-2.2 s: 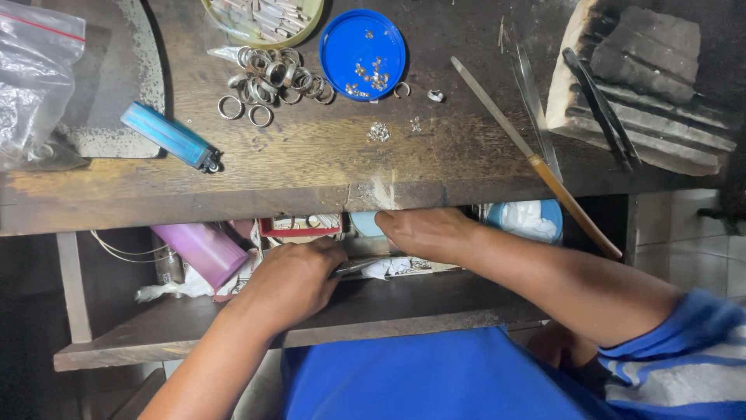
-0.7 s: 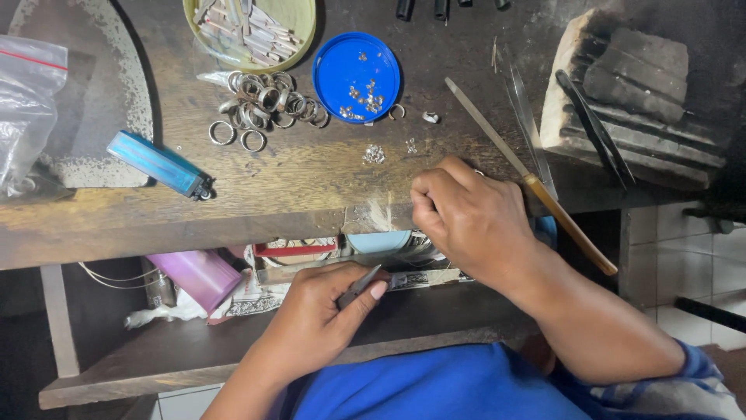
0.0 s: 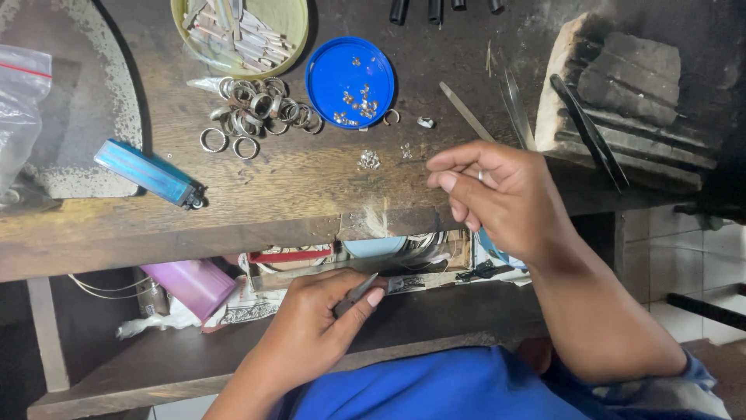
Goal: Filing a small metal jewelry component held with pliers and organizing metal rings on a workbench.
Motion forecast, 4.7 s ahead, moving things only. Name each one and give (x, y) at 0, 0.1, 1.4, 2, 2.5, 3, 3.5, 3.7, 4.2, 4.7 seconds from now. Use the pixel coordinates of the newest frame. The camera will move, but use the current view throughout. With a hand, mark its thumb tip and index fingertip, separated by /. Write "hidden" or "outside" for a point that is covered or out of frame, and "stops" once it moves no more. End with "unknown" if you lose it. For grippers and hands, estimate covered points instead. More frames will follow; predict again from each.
small steel pliers: (352, 299) (352, 298) (391, 257) (388, 260) (394, 276) (395, 281) (395, 282) (395, 283) (394, 282) (360, 274)
tiny metal jewelry component: hidden hidden (417, 230) (417, 228) (425, 249) (427, 253) (426, 253) (425, 254) (426, 254) (384, 248)
left hand: (378, 294)/(384, 290) (379, 295)/(383, 292) (395, 270)/(377, 269) (393, 269)/(373, 281) (410, 288)/(403, 292) (412, 293)/(403, 294) (412, 294)/(398, 298) (411, 295)/(403, 294) (409, 293)/(398, 288) (379, 275)/(352, 299)
right hand: (442, 178)/(430, 167) (445, 178)/(434, 172) (426, 224)/(429, 180) (429, 227)/(424, 199) (427, 264)/(419, 249) (428, 265)/(421, 254) (427, 267)/(419, 255) (423, 268)/(419, 257) (424, 267)/(420, 256) (461, 217)/(460, 195)

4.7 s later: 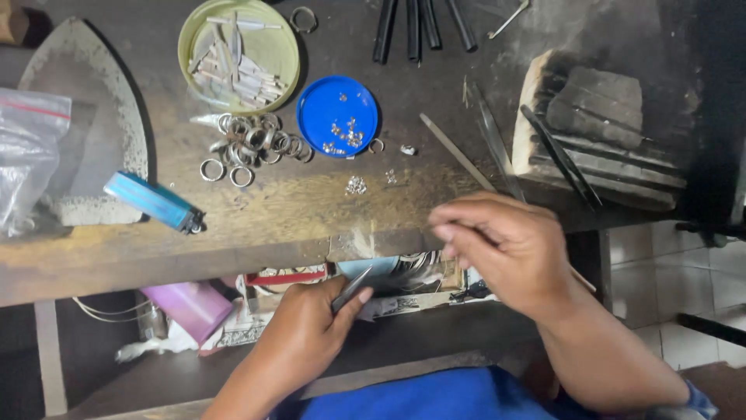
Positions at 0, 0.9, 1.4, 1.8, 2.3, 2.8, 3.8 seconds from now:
metal file with wooden handle: (490, 188) (431, 288) (419, 309) (413, 298) (399, 290) stops
right hand: (437, 237)/(435, 216) (447, 301)/(440, 296) (434, 316)/(413, 283) (431, 308)/(411, 279) (415, 298)/(396, 267) stops

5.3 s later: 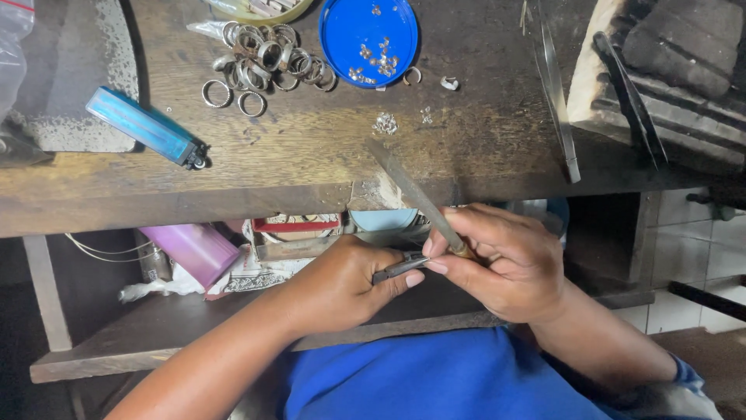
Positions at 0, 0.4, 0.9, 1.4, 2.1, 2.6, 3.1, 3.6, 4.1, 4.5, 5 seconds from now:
small steel pliers: (393, 271) (393, 270) (392, 268) (375, 240) (377, 234) stops
metal file with wooden handle: (457, 245) (458, 242) (456, 238) (469, 222) (470, 272) (452, 256) (437, 240) (440, 233) (436, 238) (439, 242) (439, 229)
tiny metal jewelry component: (428, 260) (429, 259) (429, 255) (404, 218) (403, 208) stops
left hand: (419, 279)/(379, 292) (419, 280)/(381, 291) (417, 277)/(390, 289) (393, 243)/(357, 268) (392, 236)/(362, 264) (395, 236)/(364, 265) (394, 235)/(362, 265) (387, 232)/(367, 269) (394, 234)/(363, 263) stops
right hand: (428, 257)/(436, 226) (434, 259)/(438, 221) (436, 256)/(447, 202) (459, 234)/(462, 183) (479, 280)/(456, 248) (460, 265)/(441, 233) (443, 251)/(426, 217) (447, 238)/(429, 212) (444, 247)/(425, 217) (448, 253)/(430, 221) (447, 239)/(428, 204)

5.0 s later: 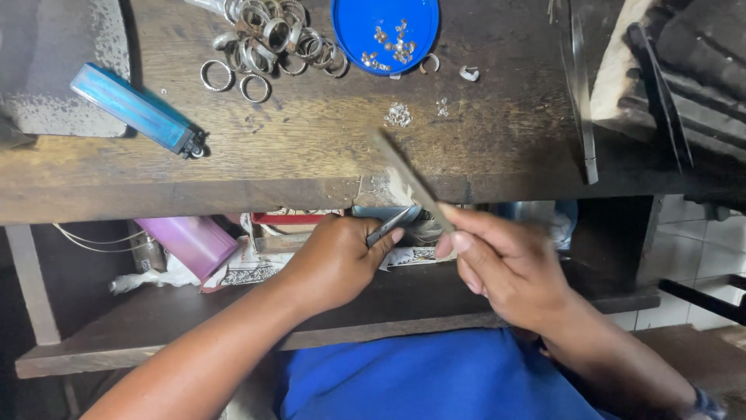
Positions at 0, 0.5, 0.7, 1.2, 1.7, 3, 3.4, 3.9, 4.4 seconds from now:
small steel pliers: (382, 231) (400, 265) (402, 272) (401, 268) (400, 266) (367, 212) (359, 209) (363, 222) (368, 232)
metal file with wooden handle: (451, 231) (467, 246) (468, 248) (471, 240) (467, 238) (438, 242) (441, 253) (465, 250) (465, 258)
tiny metal jewelry component: (413, 205) (442, 255) (441, 263) (444, 259) (442, 256) hidden hidden (419, 253) (418, 251)
left hand: (399, 235)/(364, 262) (423, 273)/(386, 286) (427, 279)/(387, 291) (424, 281)/(399, 281) (420, 277)/(394, 282) (415, 244)/(426, 241) (407, 245)/(414, 246) (413, 255)/(414, 256) (412, 256)/(414, 268)
right hand: (459, 242)/(440, 204) (441, 267)/(450, 205) (439, 265)/(441, 232) (454, 261)/(462, 201) (451, 253)/(462, 202) (438, 245)/(444, 222) (439, 243)/(453, 222) (426, 254)/(478, 184) (430, 245)/(457, 210)

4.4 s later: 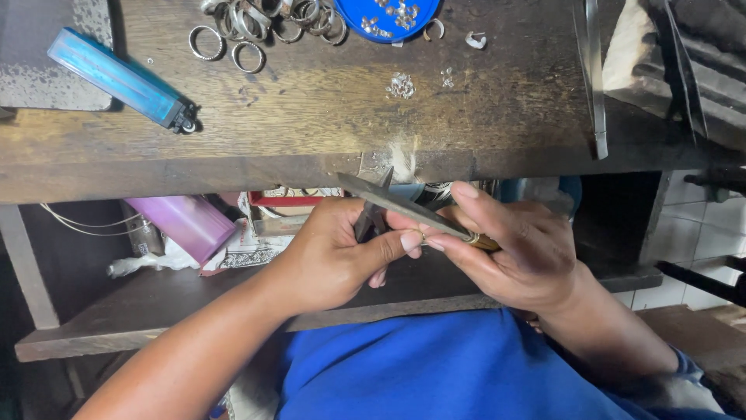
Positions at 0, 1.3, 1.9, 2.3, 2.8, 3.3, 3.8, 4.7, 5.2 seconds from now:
small steel pliers: (371, 212) (390, 240) (392, 242) (391, 246) (398, 255) (398, 256) (398, 255) (399, 254) (380, 218)
metal file with wooden handle: (473, 238) (500, 228) (481, 235) (479, 234) (488, 225) (490, 224) (489, 226) (488, 227) (494, 211)
tiny metal jewelry component: (423, 231) (448, 226) (435, 231) (434, 232) (442, 240) (443, 242) (442, 240) (440, 239) (411, 193)
left hand: (417, 237)/(419, 249) (391, 253)/(400, 216) (388, 247)/(396, 208) (389, 256)/(377, 249) (396, 270)/(386, 266) (411, 267)/(397, 257) (408, 267)/(387, 264) (411, 266)/(392, 261) (399, 223)/(356, 249)
right hand: (435, 226)/(466, 187) (455, 224)/(530, 173) (441, 231)/(492, 194) (443, 232)/(484, 198) (445, 245)/(495, 167) (444, 241)/(497, 167) (446, 240)/(497, 171) (442, 239)/(491, 173) (482, 220)/(478, 170)

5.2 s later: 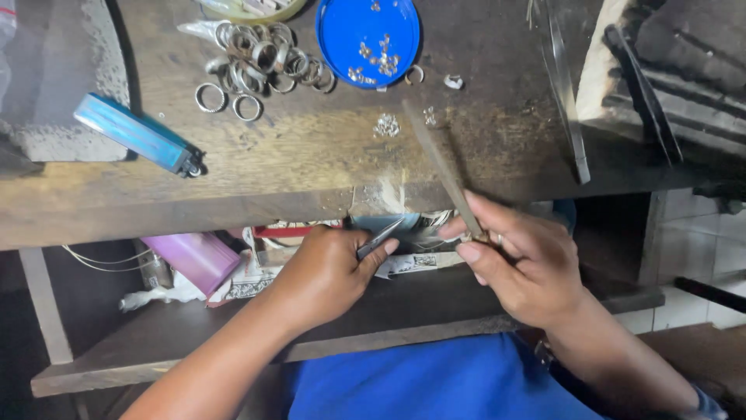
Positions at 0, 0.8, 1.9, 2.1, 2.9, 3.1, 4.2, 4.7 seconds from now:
small steel pliers: (373, 243) (378, 237) (377, 236) (379, 236) (379, 234) (380, 234) (389, 258) (392, 265)
metal file with wooden handle: (477, 233) (458, 262) (452, 249) (471, 266) (461, 258) (457, 252) (461, 238) (459, 244)
tiny metal jewelry component: (402, 218) (410, 210) (410, 209) (412, 210) (412, 209) (413, 210) (425, 243) (427, 254)
left hand: (392, 247)/(351, 273) (393, 238)/(368, 266) (391, 236)/(365, 266) (392, 236)/(362, 269) (377, 244)/(362, 258) (378, 244)/(363, 261) (404, 263)/(383, 274) (414, 272)/(376, 285)
right hand: (466, 243)/(460, 195) (469, 273)/(448, 239) (460, 256)/(436, 223) (481, 278)/(459, 243) (472, 266)/(449, 233) (467, 262)/(447, 228) (436, 254)/(446, 196) (436, 254)/(448, 211)

